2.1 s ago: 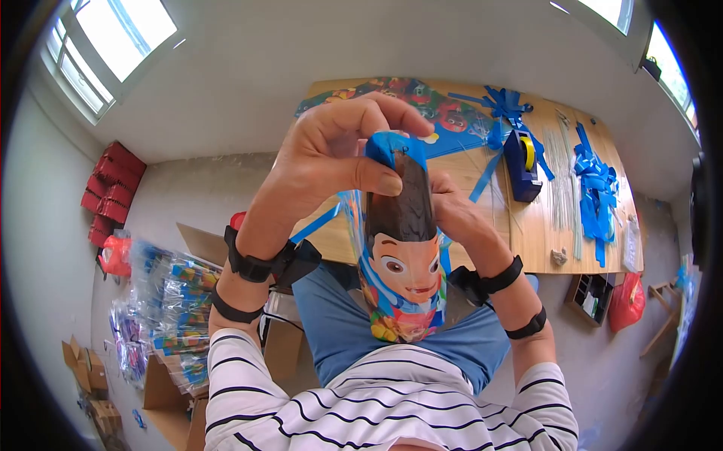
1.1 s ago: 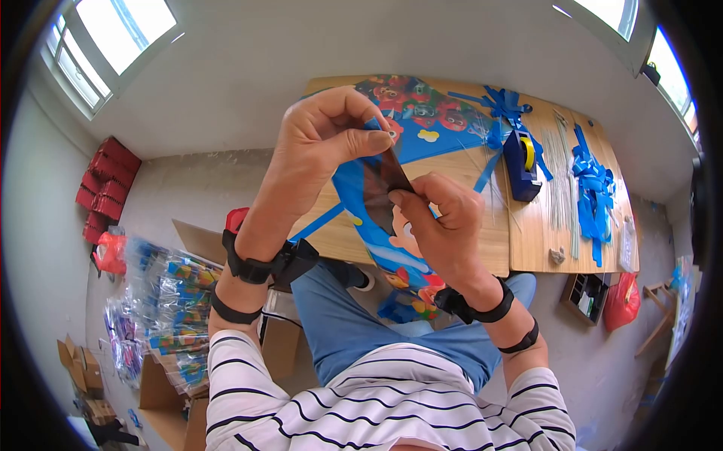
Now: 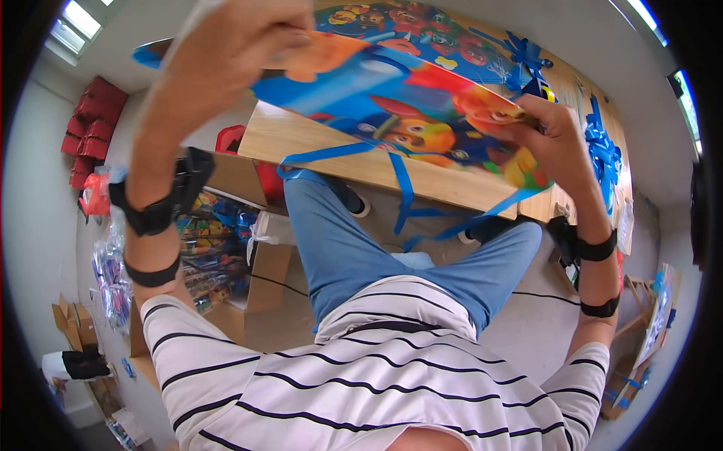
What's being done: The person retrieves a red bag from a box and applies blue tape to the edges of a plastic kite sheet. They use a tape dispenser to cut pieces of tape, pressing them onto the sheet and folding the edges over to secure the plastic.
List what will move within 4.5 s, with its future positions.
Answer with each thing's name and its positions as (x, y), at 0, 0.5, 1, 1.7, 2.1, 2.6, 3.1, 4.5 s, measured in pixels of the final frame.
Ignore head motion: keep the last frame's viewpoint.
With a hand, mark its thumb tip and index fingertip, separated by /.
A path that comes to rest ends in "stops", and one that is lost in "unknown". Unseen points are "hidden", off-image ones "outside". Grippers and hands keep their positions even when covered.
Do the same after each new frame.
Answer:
blue cartoon kite sheet with ribbon tails: (390, 107) (338, 87) (363, 79) (383, 73) (406, 88) (376, 89) (371, 91) (398, 121)
left hand: (287, 35)/(288, 32) outside unknown
right hand: (507, 130)/(510, 120) (545, 106)/(548, 107) unknown

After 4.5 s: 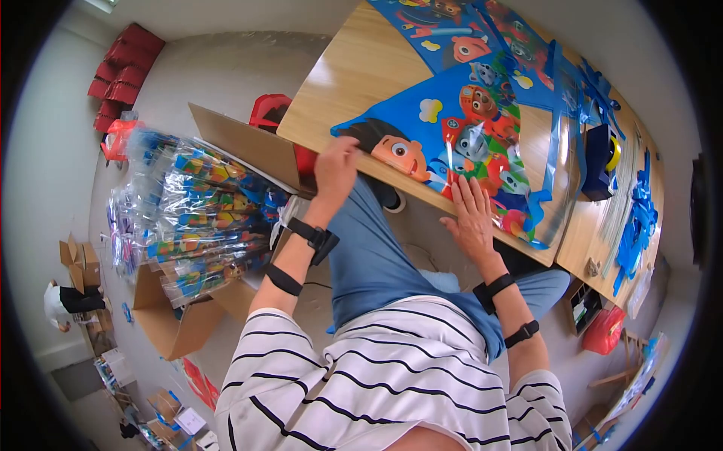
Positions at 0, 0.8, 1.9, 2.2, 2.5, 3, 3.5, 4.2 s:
blue cartoon kite sheet with ribbon tails: (469, 141) (462, 143) (476, 144) (496, 145) (491, 141) (468, 144) (471, 145) (467, 126)
left hand: (358, 153)/(355, 140) (329, 129)/(324, 122) (493, 75)/(484, 68) (566, 116)/(559, 108) (553, 107)/(554, 93) (453, 83)/(441, 76) (456, 84)/(449, 78) (439, 70)/(435, 64)
right hand: (446, 220)/(457, 182) (433, 228)/(448, 188) (436, 225)/(452, 187) (439, 223)/(453, 186) (440, 223)/(454, 186) (442, 223)/(455, 186) (447, 220)/(455, 187) (437, 197)/(455, 161)

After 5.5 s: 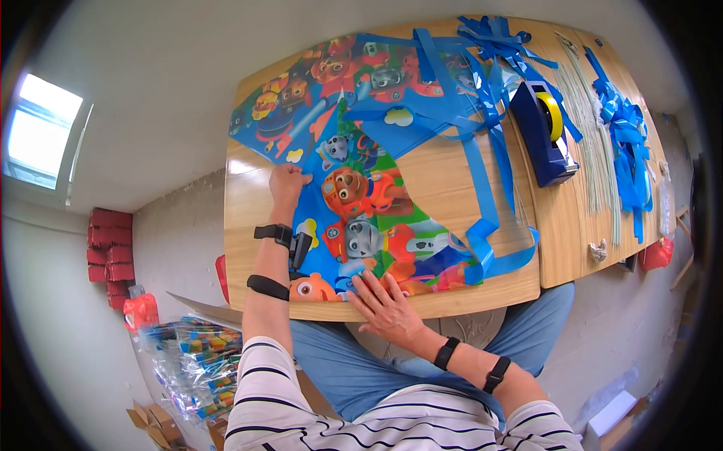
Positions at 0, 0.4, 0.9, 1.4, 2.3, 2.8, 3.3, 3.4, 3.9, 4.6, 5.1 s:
blue cartoon kite sheet with ribbon tails: (361, 231) (362, 231) (357, 237) (342, 249) (358, 247) (362, 250) (362, 250) (356, 249) (346, 254) (343, 250) (355, 239)
left hand: (310, 177)/(301, 177) (308, 176)/(300, 179) (332, 254)/(315, 234) (334, 324)/(298, 292) (366, 318)/(348, 291) (371, 319)/(355, 292) (369, 320)/(355, 293) (369, 320)/(354, 293) (358, 323)/(345, 296) (313, 332)/(293, 301) (280, 318)/(258, 297)

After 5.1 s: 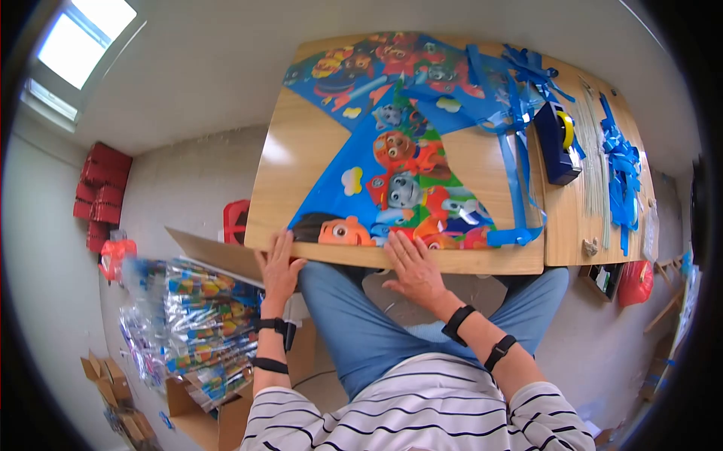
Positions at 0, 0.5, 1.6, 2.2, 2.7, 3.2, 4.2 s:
left hand: (302, 259)/(285, 233) (338, 161)/(325, 154) (349, 154)/(341, 150) (335, 261)/(310, 227) (388, 267)/(380, 245) (389, 267)/(380, 244) (443, 280)/(440, 249)
right hand: (387, 286)/(388, 244) (388, 285)/(390, 243) (393, 282)/(391, 241) (392, 282)/(386, 244) (395, 278)/(388, 244) (436, 288)/(452, 247) (493, 278)/(512, 252)

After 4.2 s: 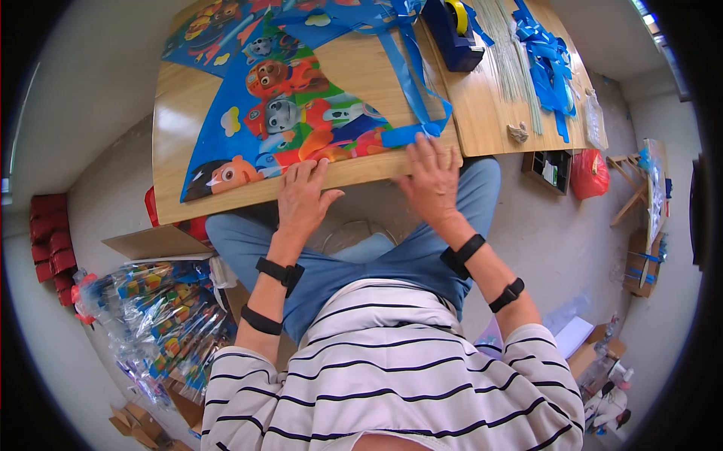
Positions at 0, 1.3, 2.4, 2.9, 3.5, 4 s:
blue cartoon kite sheet with ribbon tails: (280, 115) (280, 114) (256, 125) (254, 125) (273, 117) (278, 116)
right hand: (400, 180)/(413, 146) (572, 96)/(561, 88) (167, 55)/(172, 36) (188, 169)/(171, 160) (389, 131)/(386, 115) (403, 137)/(402, 127)

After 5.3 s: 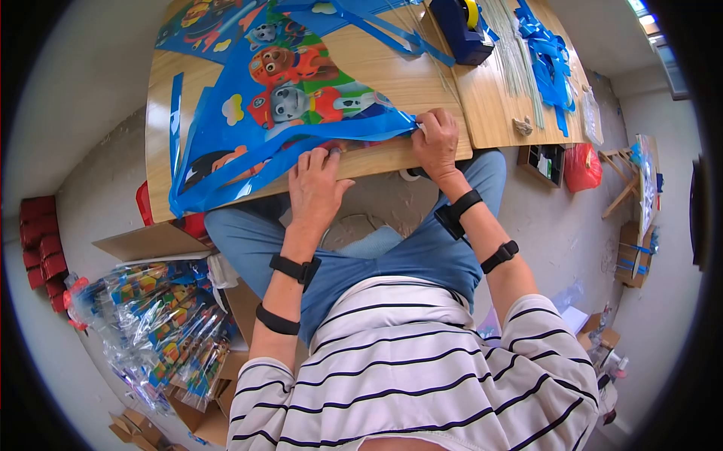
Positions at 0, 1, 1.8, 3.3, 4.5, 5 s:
left hand: (349, 184)/(339, 151) (349, 183)/(337, 152) (343, 157)/(336, 129) (315, 177)/(302, 172) (303, 213)/(287, 208) (298, 217)/(285, 202)
right hand: (421, 130)/(419, 122) (400, 139)/(402, 127) (376, 157)/(401, 123) unknown

